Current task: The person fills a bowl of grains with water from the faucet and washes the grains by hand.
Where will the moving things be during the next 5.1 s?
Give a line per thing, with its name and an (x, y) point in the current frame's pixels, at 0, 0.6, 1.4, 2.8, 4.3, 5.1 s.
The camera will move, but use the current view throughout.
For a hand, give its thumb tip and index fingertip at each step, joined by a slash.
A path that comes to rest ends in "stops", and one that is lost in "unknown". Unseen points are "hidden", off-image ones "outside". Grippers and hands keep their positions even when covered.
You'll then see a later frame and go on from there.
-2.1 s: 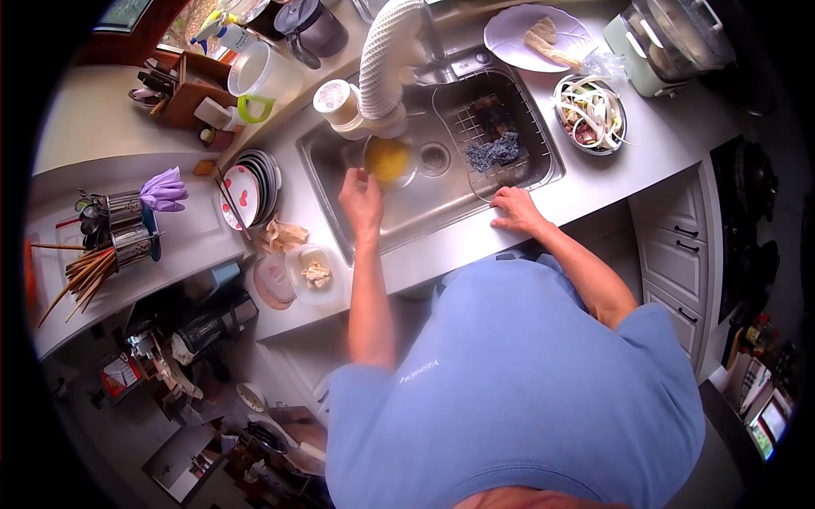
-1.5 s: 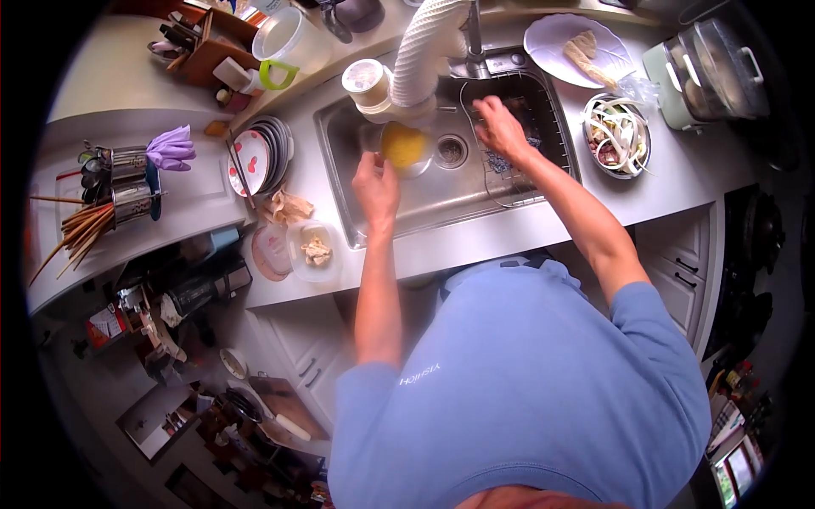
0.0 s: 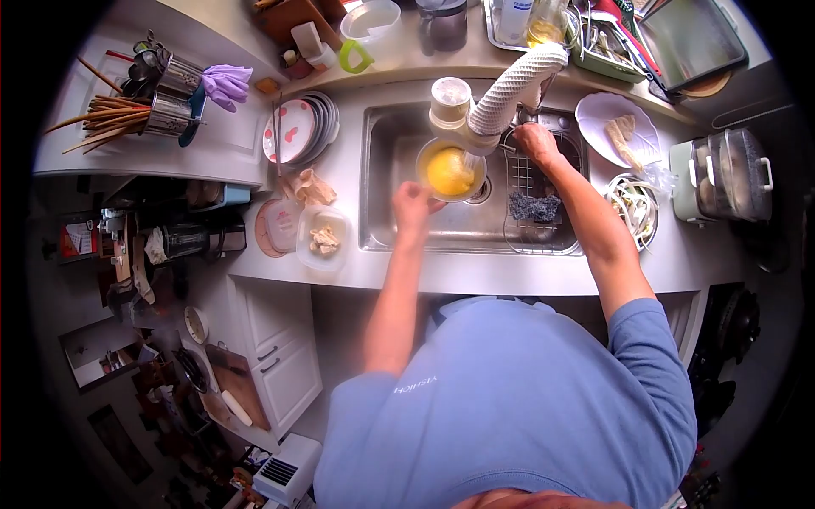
small metal bowl of yellow grains: (451, 169) (470, 172) (466, 184) (465, 206) (473, 205) (463, 197)
left hand: (431, 185)/(425, 189) (449, 185)/(442, 190) (445, 198)/(439, 202) (451, 217)/(445, 221) (457, 217)/(451, 221) (442, 208)/(438, 212)
right hand: (515, 135)/(519, 136) (516, 137)/(518, 136) (508, 160)/(500, 148) (469, 214)/(465, 207) (486, 214)/(480, 209) (512, 204)/(504, 198)

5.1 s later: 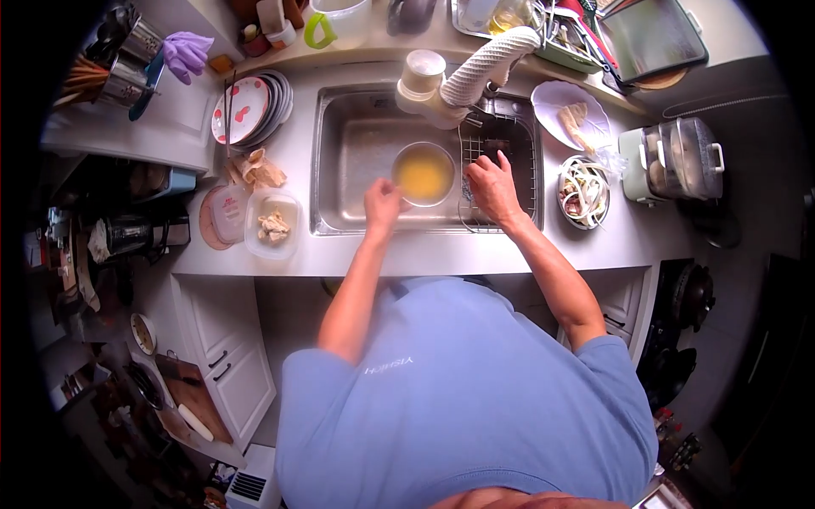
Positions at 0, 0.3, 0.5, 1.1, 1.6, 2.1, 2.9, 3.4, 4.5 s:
small metal bowl of yellow grains: (423, 174) (418, 165) (418, 161) (419, 160) (424, 161) (425, 159) stops
left hand: (401, 186)/(396, 190) (396, 178)/(391, 182) (396, 173)/(390, 177) (396, 166)/(391, 169) (401, 166)/(396, 169) (402, 162)/(396, 164) (405, 156)/(400, 156) stops
right hand: (474, 179)/(466, 173) (483, 207)/(471, 190) (472, 240)/(468, 225) (470, 245)/(470, 239) stops

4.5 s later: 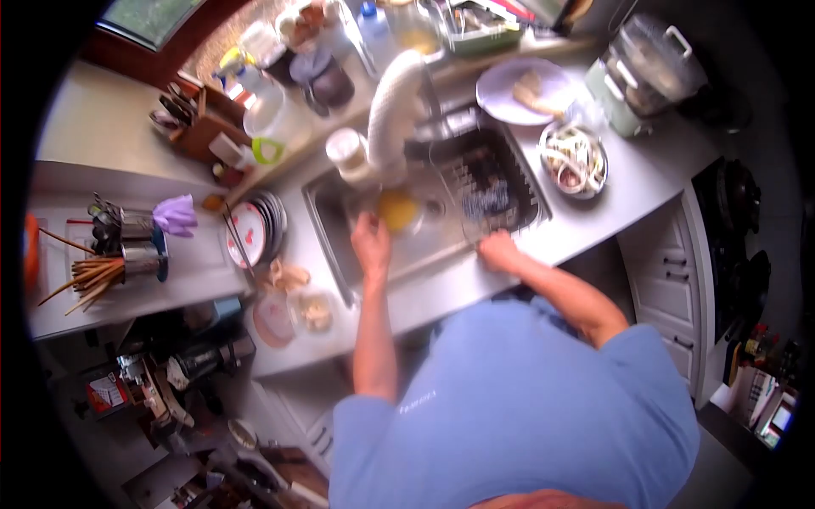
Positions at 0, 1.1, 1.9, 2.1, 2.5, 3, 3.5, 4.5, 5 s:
small metal bowl of yellow grains: (400, 210) (398, 207) (402, 208) (395, 211) (392, 214) (391, 205) (382, 204) (377, 206) (383, 211)
chrome faucet handle: (437, 126) (433, 132) hidden hidden hidden hidden (458, 134) (458, 126) (451, 121)
left hand: (381, 221)/(377, 221) (383, 231)/(379, 233) (394, 233)/(395, 236) (392, 232)/(395, 235) (392, 233)/(393, 237) (389, 224)/(388, 231) (380, 225)/(379, 230) (376, 227)/(375, 232) (378, 234)/(377, 239)
right hand: (488, 262)/(487, 256) (436, 146)/(435, 146) (437, 145)/(441, 141) (455, 144)/(452, 130) (471, 126)/(459, 122) (442, 144)/(436, 132) (427, 148)/(428, 137) (433, 145)/(439, 140) (422, 137)/(422, 132)

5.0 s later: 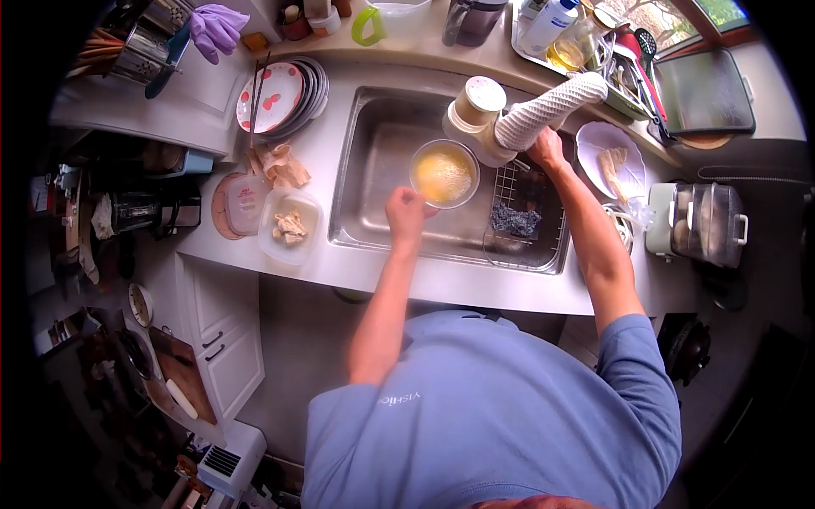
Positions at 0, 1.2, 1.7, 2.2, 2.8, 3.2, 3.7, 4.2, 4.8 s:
small metal bowl of yellow grains: (444, 174) (470, 212) (472, 213) (476, 215) (476, 213) (474, 208) (467, 214) stops
left hand: (424, 191)/(419, 196) (443, 223)/(436, 225) (448, 226)/(441, 226) (452, 227)/(444, 227) (452, 226)/(445, 229) (452, 223)/(445, 227) (449, 224)/(443, 227) (440, 221)/(435, 224) (443, 220)/(437, 224)
right hand: (519, 134)/(520, 129) (472, 234)/(473, 234) (472, 226)/(472, 224) (476, 242)/(474, 241) (462, 228)/(462, 226) (466, 237)/(464, 237) (478, 220)/(474, 215) (457, 230)/(446, 228) (483, 212)/(476, 205)

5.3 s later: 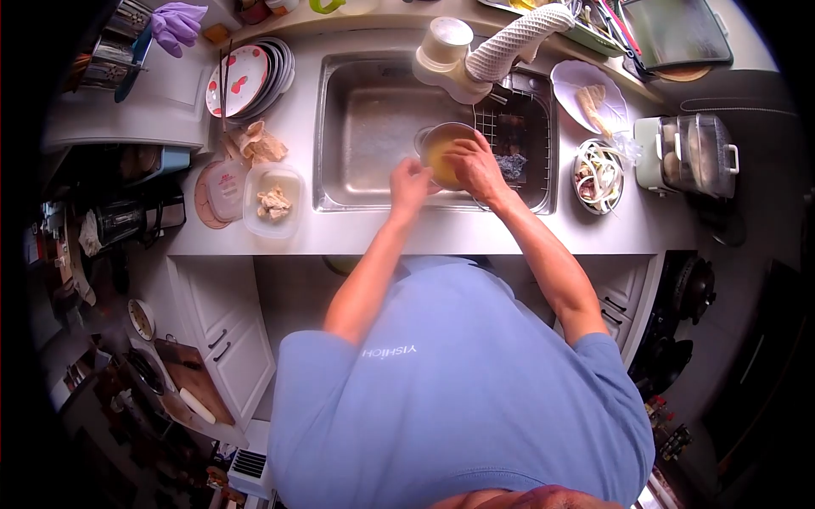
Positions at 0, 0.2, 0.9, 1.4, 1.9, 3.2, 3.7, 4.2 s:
small metal bowl of yellow grains: (450, 155) (445, 156) (408, 141) (411, 133) (419, 137) (427, 131) stops
left hand: (431, 167)/(426, 172) (424, 168)/(418, 172) (384, 153)/(380, 156) (384, 144)/(380, 146) (394, 141)/(388, 144) (401, 133)/(397, 134) stops
right hand: (455, 167)/(445, 156) (476, 160)/(470, 151) (483, 220)/(487, 201) (484, 220)/(490, 208) stops

